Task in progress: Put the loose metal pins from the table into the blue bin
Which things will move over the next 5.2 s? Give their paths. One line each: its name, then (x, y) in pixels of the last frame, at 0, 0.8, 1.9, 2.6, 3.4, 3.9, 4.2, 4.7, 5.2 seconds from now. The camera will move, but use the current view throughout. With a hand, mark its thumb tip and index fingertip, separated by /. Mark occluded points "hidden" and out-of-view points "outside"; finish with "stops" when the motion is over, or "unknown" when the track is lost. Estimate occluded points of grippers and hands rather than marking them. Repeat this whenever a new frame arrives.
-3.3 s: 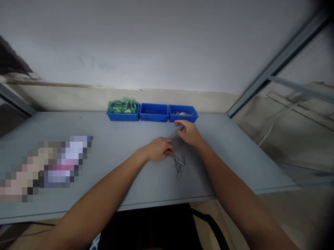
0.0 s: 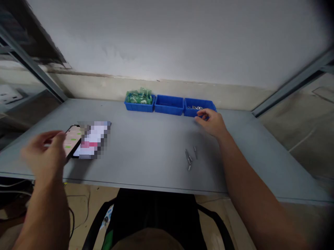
silver metal pin: (195, 151) (200, 152) (179, 124) hidden hidden hidden hidden hidden hidden
silver metal pin: (189, 156) (189, 156) (189, 156) (189, 156) (190, 157) (190, 157) (193, 152) (184, 131) (179, 128)
right hand: (196, 119)/(196, 114) (196, 150)/(202, 153) (183, 131)/(178, 120) (200, 119)/(211, 103) (191, 153)/(196, 157) (191, 153)/(196, 157) (190, 149)/(194, 151) (185, 130)/(185, 132) (180, 131)/(175, 123)

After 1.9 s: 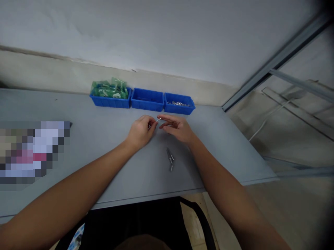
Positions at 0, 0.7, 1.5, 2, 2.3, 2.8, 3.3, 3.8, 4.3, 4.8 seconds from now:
silver metal pin: (172, 156) (172, 156) (171, 156) (171, 155) (174, 149) (164, 128) (159, 124) hidden hidden hidden
left hand: (155, 123)/(154, 123) (155, 126)/(155, 120) (155, 127)/(155, 123) (155, 127)/(155, 123) (154, 127)/(155, 124) (162, 129)/(160, 132) (156, 124)/(156, 127) (156, 125)/(155, 120) (155, 127)/(156, 125) (155, 127)/(156, 125)
right hand: (163, 127)/(157, 116) (180, 114)/(190, 97) (172, 151)/(177, 155) (172, 151)/(177, 154) (171, 146)/(176, 148) (165, 127)/(165, 129) (161, 128)/(155, 119) (169, 117)/(174, 98) (174, 114)/(172, 113) (170, 153)/(176, 155)

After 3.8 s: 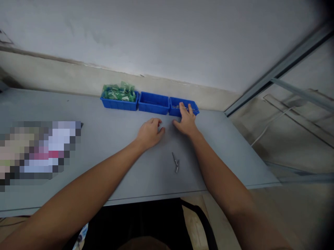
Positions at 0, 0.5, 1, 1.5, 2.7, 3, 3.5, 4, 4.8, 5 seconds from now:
silver metal pin: (174, 159) (174, 159) (176, 160) (174, 145) hidden hidden hidden hidden hidden hidden
silver metal pin: (177, 168) (177, 168) (177, 168) (177, 168) (177, 168) (177, 168) (177, 168) (172, 151) (165, 125) hidden
left hand: (162, 128)/(161, 123) (161, 130)/(162, 128) (161, 130)/(162, 128) (162, 130)/(163, 130) (162, 126)/(160, 123) (161, 127)/(160, 124) (167, 141)/(167, 142) (176, 160)/(172, 159) (160, 126)/(158, 127) (159, 126)/(157, 124)
right hand: (174, 121)/(179, 103) (180, 118)/(177, 117) (176, 155)/(182, 158) (171, 141)/(175, 143) (177, 118)/(180, 100) (176, 119)/(178, 106) (177, 128)/(173, 128) (176, 128)/(173, 128) (168, 130)/(163, 120) (174, 122)/(176, 106)

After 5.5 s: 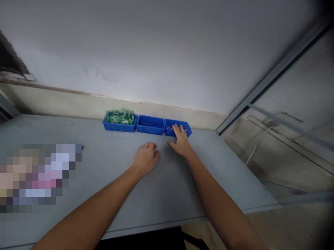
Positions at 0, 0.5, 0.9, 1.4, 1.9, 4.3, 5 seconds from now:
blue plastic bin: (120, 124) (120, 124) (120, 124) (120, 124) (120, 124) (125, 134) (155, 139)
bunch of green packets: (120, 117) (120, 117) (120, 117) (120, 117) (120, 117) (125, 136) (156, 149)
left hand: (156, 151)/(156, 148) (150, 142)/(148, 148) (144, 138)/(143, 144) (142, 140)/(139, 148) (127, 149)/(127, 147) (116, 146)/(117, 141) (141, 158)/(143, 151)
right hand: (168, 141)/(172, 126) (177, 139)/(176, 135) (170, 147)/(169, 150) (163, 150)/(167, 155) (172, 147)/(170, 145) (147, 139)/(149, 131) (175, 133)/(164, 134)

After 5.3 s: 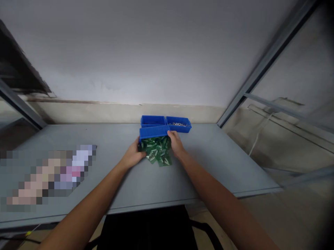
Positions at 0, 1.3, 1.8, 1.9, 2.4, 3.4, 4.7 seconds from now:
blue plastic bin: (154, 135) (118, 126) (121, 126) (124, 126) (128, 123) stops
blue plastic bin: (179, 125) (179, 125) (179, 125) (179, 125) (179, 125) (193, 135) (178, 143)
heap of silver metal pins: (179, 124) (179, 124) (179, 124) (179, 124) (179, 124) (192, 136) (171, 151)
left hand: (146, 153)/(148, 138) (105, 130)/(106, 136) (111, 127)/(108, 132) (115, 123)/(110, 128) (116, 118)/(112, 118) (181, 168)/(182, 153) (175, 165)/(170, 141)
right hand: (169, 132)/(168, 133) (178, 139)/(178, 137) (172, 144)/(172, 146) (177, 137)/(175, 136) (191, 124)/(191, 126) (202, 141)/(203, 140) (176, 160)/(188, 144)

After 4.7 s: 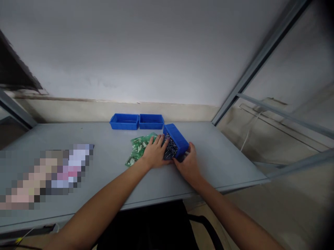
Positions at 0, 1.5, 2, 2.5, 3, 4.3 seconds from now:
blue plastic bin: (176, 140) (176, 142) (190, 138) (183, 122) (175, 121) (180, 120)
blue plastic bin: (151, 122) (151, 122) (151, 122) (151, 122) (151, 122) (165, 124)
left hand: (173, 161)/(168, 138) (168, 166)/(172, 147) (175, 168)/(175, 150) (165, 159)/(167, 148) (124, 138)/(124, 134) (152, 132)/(160, 130)
right hand: (175, 157)/(186, 141) (183, 158)/(182, 143) (191, 156)/(200, 141) (191, 123)/(193, 123) (182, 121)/(183, 121) (172, 123)/(173, 122)

